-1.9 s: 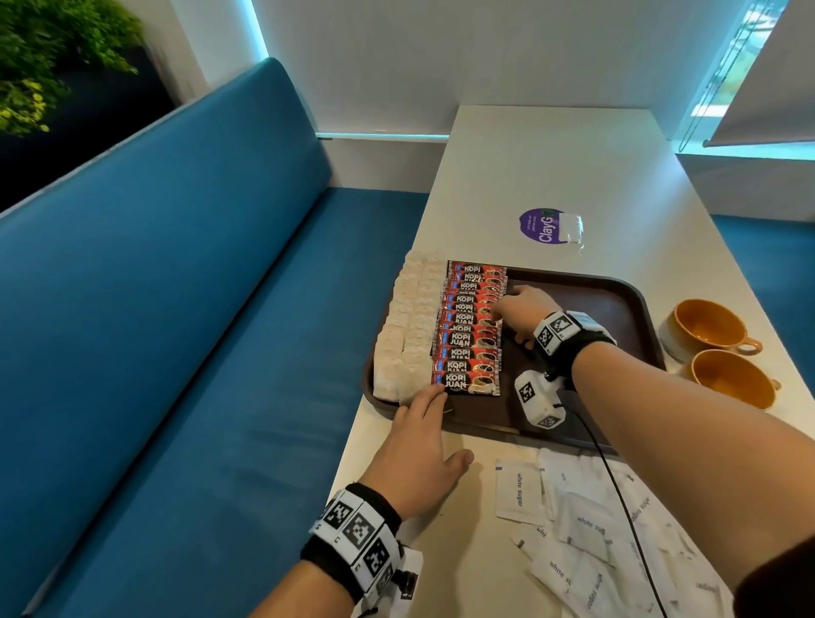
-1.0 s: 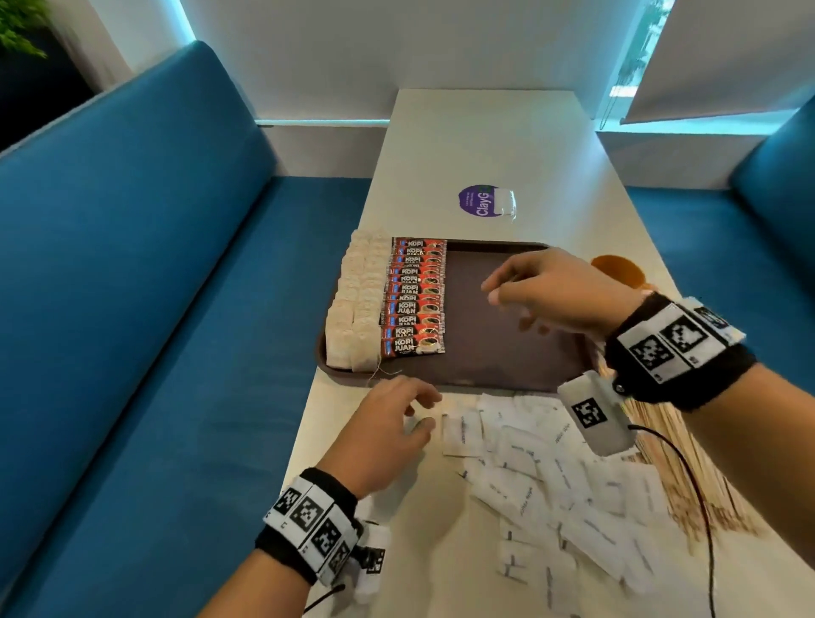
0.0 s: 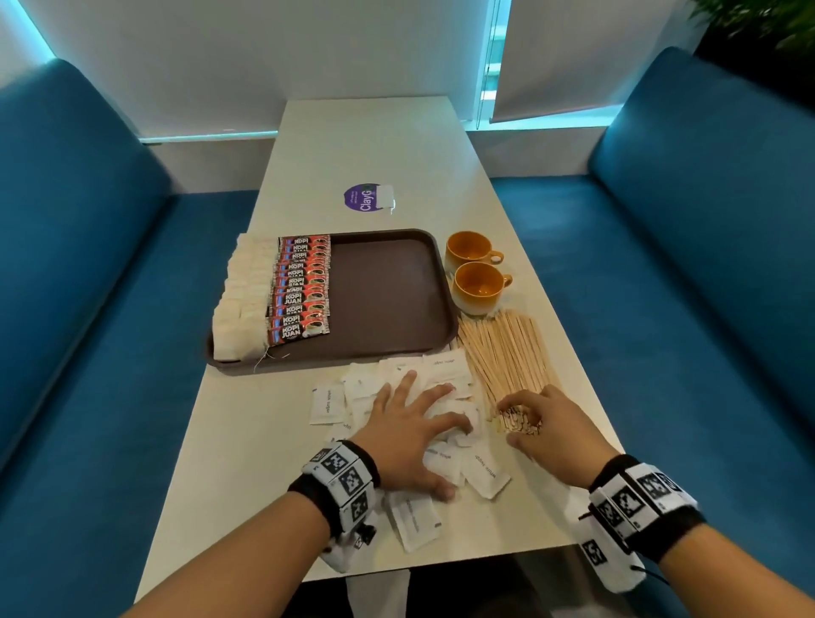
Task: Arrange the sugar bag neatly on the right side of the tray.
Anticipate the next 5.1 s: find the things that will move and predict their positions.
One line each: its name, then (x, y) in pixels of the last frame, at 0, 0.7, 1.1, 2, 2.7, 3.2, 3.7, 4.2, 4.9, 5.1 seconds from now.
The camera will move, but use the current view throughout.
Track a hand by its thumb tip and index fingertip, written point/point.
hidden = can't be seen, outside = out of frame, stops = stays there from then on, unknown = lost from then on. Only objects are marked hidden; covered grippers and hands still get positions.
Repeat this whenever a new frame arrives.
pile of white sugar packets: (420, 433) (406, 429) (414, 428) (402, 441) (331, 461) (323, 455) (303, 453) stops
handful of white sugar packets: hidden hidden hidden hidden hidden hidden (334, 467) (346, 470) (349, 479) (346, 488)
left hand: (456, 497)/(469, 426) (452, 493)/(458, 414) (437, 483)/(438, 396) (421, 487)/(421, 396) (362, 450)/(365, 412) (380, 446)/(369, 429) (332, 460)/(335, 460) (362, 481)/(362, 474) (355, 497)/(373, 452) (350, 488)/(353, 473)
right hand: (504, 435)/(497, 409) (477, 390)/(450, 346) (486, 382)/(454, 347) (457, 474)/(449, 441) (375, 536)/(395, 491) (410, 490)/(421, 473) (428, 488)/(428, 450) (438, 467)/(428, 428) (419, 433)/(419, 414) (421, 436)/(420, 411)

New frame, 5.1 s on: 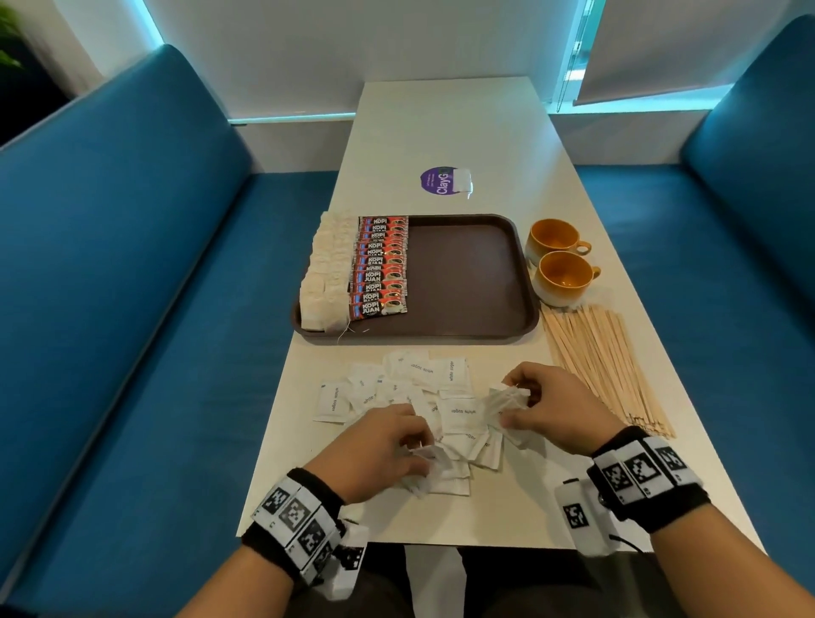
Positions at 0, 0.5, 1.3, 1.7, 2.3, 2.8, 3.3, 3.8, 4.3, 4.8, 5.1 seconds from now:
handful of white sugar packets: (427, 461) (421, 420) (395, 391) (410, 413) (379, 414) (320, 442) (318, 437) (318, 437) (318, 437) (303, 440) (305, 441)
left hand: (431, 462)/(433, 448) (424, 412)/(419, 400) (399, 390)/(395, 374) (396, 381)/(423, 385) (388, 404)/(405, 404) (330, 441)/(343, 409) (327, 437)/(335, 407) (325, 436)/(332, 408) (326, 432)/(329, 408) (312, 433)/(320, 408) (309, 437)/(319, 410)
right hand: (502, 421)/(502, 396) (469, 432)/(478, 392) (476, 423)/(491, 401) (419, 424)/(432, 398) (453, 364)/(452, 349) (445, 392)/(455, 360) (427, 384)/(432, 363) (420, 394)/(423, 364) (388, 431)/(396, 403) (379, 438)/(369, 387) (373, 472)/(353, 432)

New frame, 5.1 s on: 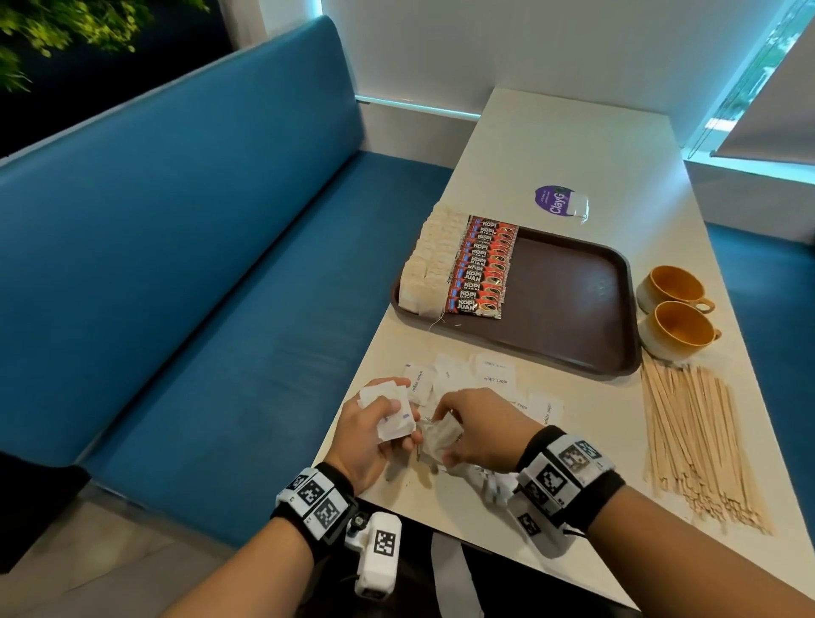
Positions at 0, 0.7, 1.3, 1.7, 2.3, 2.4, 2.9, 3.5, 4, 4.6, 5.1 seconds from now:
handful of white sugar packets: (387, 410) (404, 418) (399, 416) (401, 415) (402, 413) (402, 414) (402, 414) (444, 420) (389, 409) stops
left hand: (392, 408)/(406, 386) (384, 369)/(420, 388) (419, 409)/(420, 386) (421, 406)/(418, 384) (421, 404)/(418, 384) (420, 405)/(419, 384) (423, 405)/(421, 383) (452, 391)/(465, 385) (401, 399)/(405, 377) stops
right hand: (445, 460)/(432, 417) (424, 442)/(431, 405) (515, 395)/(522, 375) (533, 427)/(544, 410) (488, 401)/(481, 345) (488, 400)/(484, 351) (504, 391)/(505, 376) (449, 422)/(460, 393) (472, 378)/(476, 365) (443, 418)/(443, 375) (477, 390)/(487, 372)

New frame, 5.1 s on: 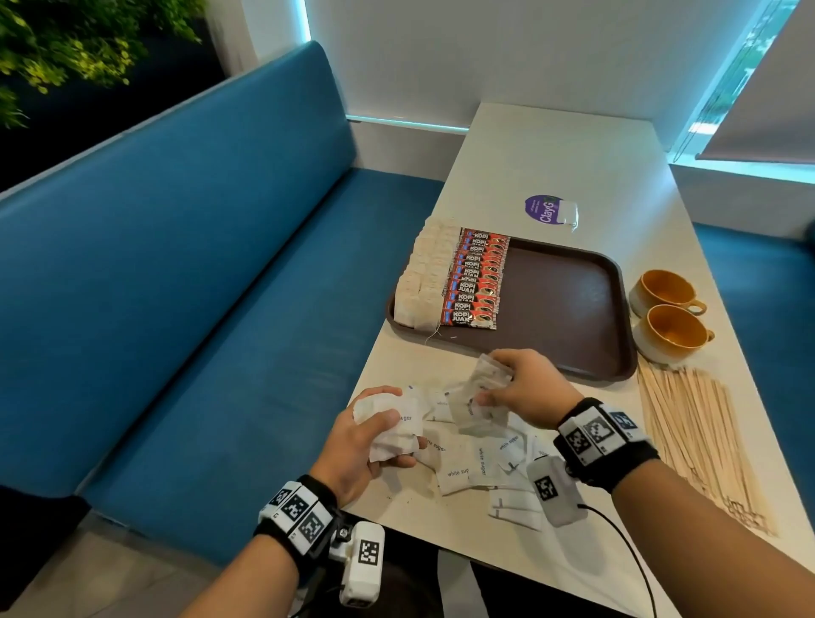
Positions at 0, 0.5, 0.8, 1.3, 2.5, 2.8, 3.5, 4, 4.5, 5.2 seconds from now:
handful of white sugar packets: (390, 423) (445, 419) (450, 420) (446, 410) (457, 422) (469, 438) (463, 419) (396, 370) (424, 350) (424, 357)
white sugar packet: hidden hidden hidden hidden hidden (490, 403) (493, 384) (551, 322) (554, 248) (526, 239)
left hand: (402, 412)/(402, 394) (426, 384)/(459, 392) (461, 398)/(469, 405) (462, 407)/(466, 393) (463, 401)/(471, 392) (485, 420)/(485, 402) (470, 393)/(476, 388) (404, 352)/(405, 351) (435, 330)/(434, 329) (431, 344)/(433, 346)
right hand: (474, 402)/(483, 384) (462, 405)/(471, 378) (454, 400)/(459, 377) (466, 411)/(450, 368) (493, 399)/(487, 404) (494, 388)/(493, 382) (502, 401)/(500, 382) (564, 340)/(564, 325) (561, 266)/(566, 255) (536, 252)/(537, 242)

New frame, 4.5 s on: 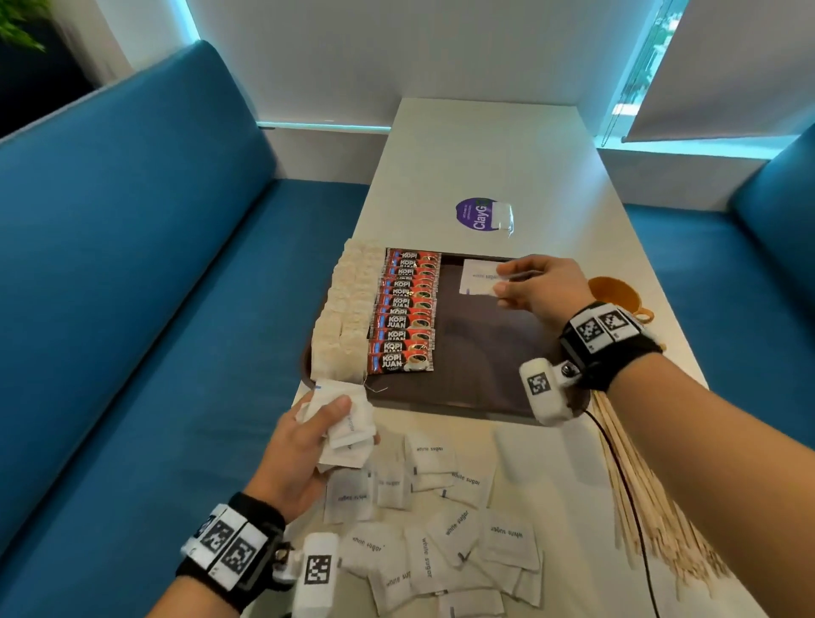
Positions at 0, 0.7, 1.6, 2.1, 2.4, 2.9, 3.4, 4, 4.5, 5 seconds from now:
handful of white sugar packets: (341, 424) (345, 430) (345, 430) (342, 433) (335, 458) (344, 504) (363, 507) (379, 522) (367, 514) (294, 490)
white sugar packet: (483, 276) (459, 261) (451, 257) (455, 277) stops
white sugar packet: hidden hidden hidden hidden hidden hidden hidden (435, 484) (395, 481) (437, 388)
left hand: (351, 400)/(355, 391) (352, 414)/(359, 408) (354, 414)/(358, 405) (348, 418)/(350, 406) (336, 439)/(344, 422) (343, 483)/(355, 464) (377, 496)/(378, 464) (401, 527)/(399, 485) (384, 500)/(385, 471) (306, 477)/(310, 455)
right hand: (496, 292)/(499, 279) (471, 268)/(470, 257) (443, 276)/(447, 270) (438, 402)/(423, 394) (443, 420)/(422, 413) (446, 449)/(422, 441) (386, 512)/(403, 487) (440, 464)/(436, 470) (408, 483)/(428, 463) (457, 398)/(454, 381)

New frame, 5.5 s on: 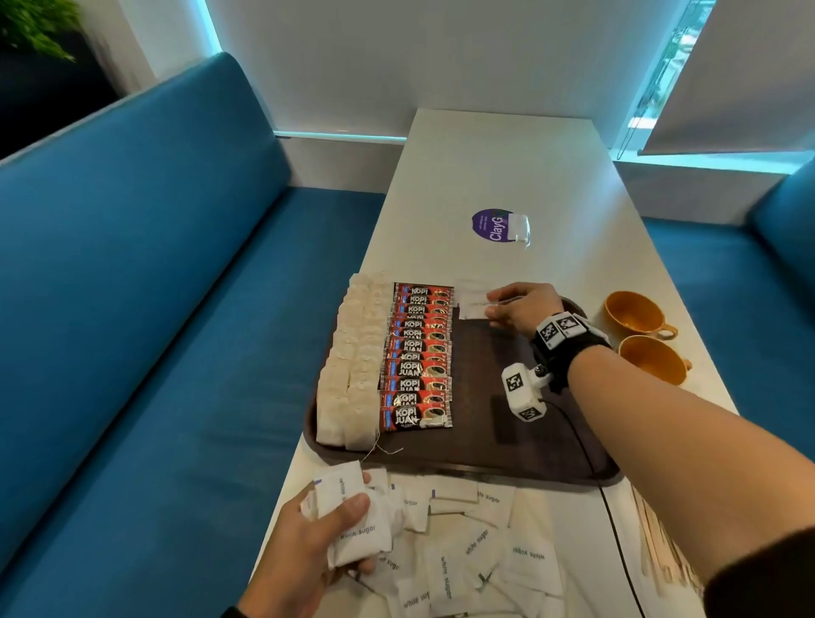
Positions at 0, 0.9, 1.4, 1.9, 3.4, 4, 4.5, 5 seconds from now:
handful of white sugar packets: (352, 513) (352, 512) (351, 511) (351, 512) (380, 528) (388, 512) (355, 516) (355, 503)
white sugar packet: hidden hidden hidden hidden (421, 508) (425, 491) (456, 444) (478, 316)
left hand: (383, 514)/(372, 487) (376, 514)/(371, 490) (377, 504)/(369, 484) (376, 518)/(370, 485) (412, 538)/(401, 483) (419, 520)/(401, 467) (381, 516)/(371, 477) (381, 504)/(367, 470)
right hand: (487, 315)/(489, 304) (468, 311)/(476, 307) (469, 297)/(474, 293) (388, 527)/(387, 491) (437, 498)/(441, 488) (447, 509)/(440, 485) (478, 469)/(479, 435) (490, 328)/(494, 314)

